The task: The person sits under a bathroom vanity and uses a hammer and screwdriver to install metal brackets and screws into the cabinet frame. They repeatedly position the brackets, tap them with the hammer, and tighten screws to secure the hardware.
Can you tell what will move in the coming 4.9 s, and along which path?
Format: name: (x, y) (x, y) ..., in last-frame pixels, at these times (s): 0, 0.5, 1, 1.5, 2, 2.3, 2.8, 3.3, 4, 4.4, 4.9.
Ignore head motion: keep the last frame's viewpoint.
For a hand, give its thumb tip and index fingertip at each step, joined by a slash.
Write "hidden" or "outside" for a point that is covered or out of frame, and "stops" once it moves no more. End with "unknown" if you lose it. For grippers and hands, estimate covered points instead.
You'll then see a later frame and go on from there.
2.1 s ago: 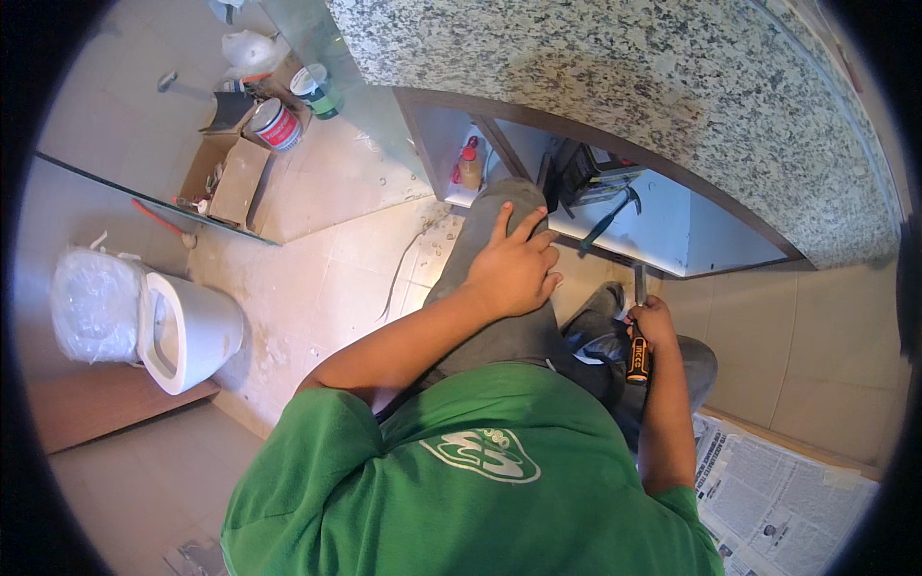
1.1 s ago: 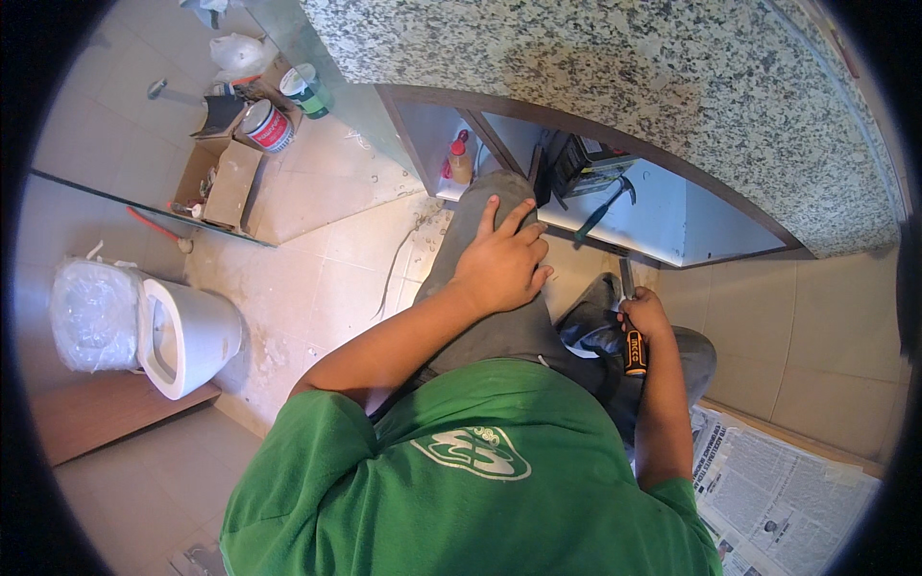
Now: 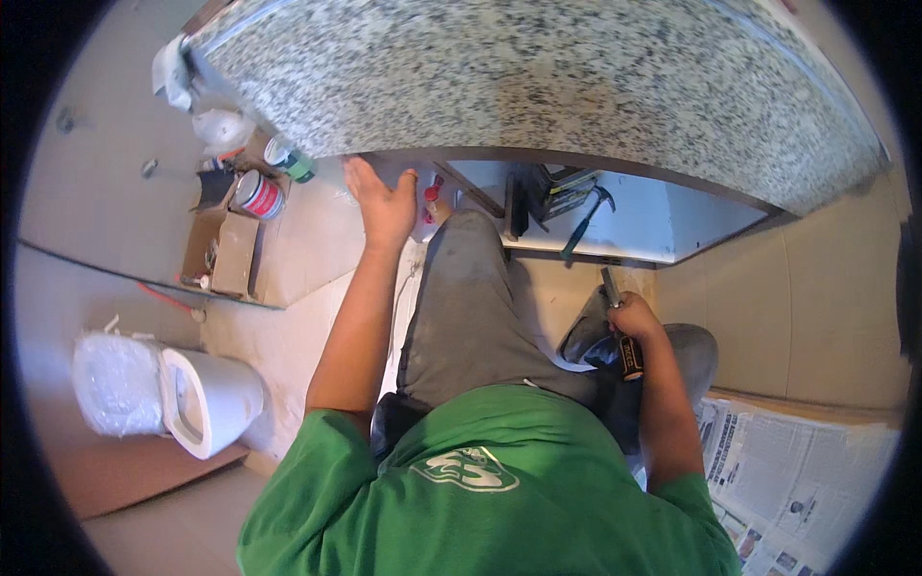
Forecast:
left hand: (407, 173)/(358, 155) (457, 178)/(403, 154) (399, 168)/(341, 164) (362, 165)/(368, 165) (326, 155)/(366, 154) (333, 154)/(363, 148) (335, 156)/(364, 153) (387, 197)/(393, 209) (396, 196)/(401, 203) (474, 203)/(481, 222) (633, 254)/(633, 258)
right hand: (612, 314)/(613, 311) (602, 309)/(607, 305) (606, 307)/(609, 298) (606, 309)/(609, 299) (603, 307)/(606, 300) (604, 306)/(608, 298) (604, 309)/(608, 300) (606, 309)/(608, 304) (608, 309)/(607, 306) (619, 284)/(618, 283) (632, 302)/(629, 284)

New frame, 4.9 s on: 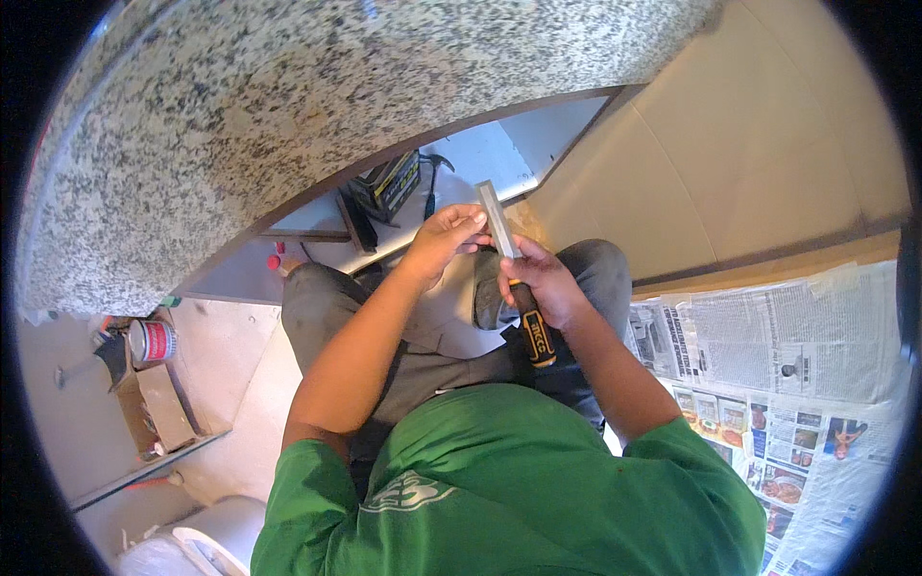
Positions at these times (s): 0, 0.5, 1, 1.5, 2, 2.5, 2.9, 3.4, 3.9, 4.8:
chisel with black and orange handle: (516, 278) (495, 290) (503, 286) (502, 288) (500, 288) (509, 228) (536, 203) (623, 123) (623, 111) (632, 103)
left hand: (481, 213)/(484, 215) (455, 207)/(462, 211) (430, 185)/(461, 208) (423, 189)/(467, 214) (444, 214)/(458, 215) (414, 194)/(424, 198) (437, 200)/(446, 202) (475, 248)/(468, 243) (473, 252)/(472, 241) (470, 252)/(469, 248)
right hand: (502, 263)/(490, 245) (490, 292)/(481, 295) (515, 312)/(509, 314) (524, 319)/(510, 314) (520, 315)/(504, 313) (592, 256)/(576, 234) (611, 193)/(610, 194) (650, 111)/(665, 115) (638, 94)/(652, 98) (649, 89)/(664, 88)

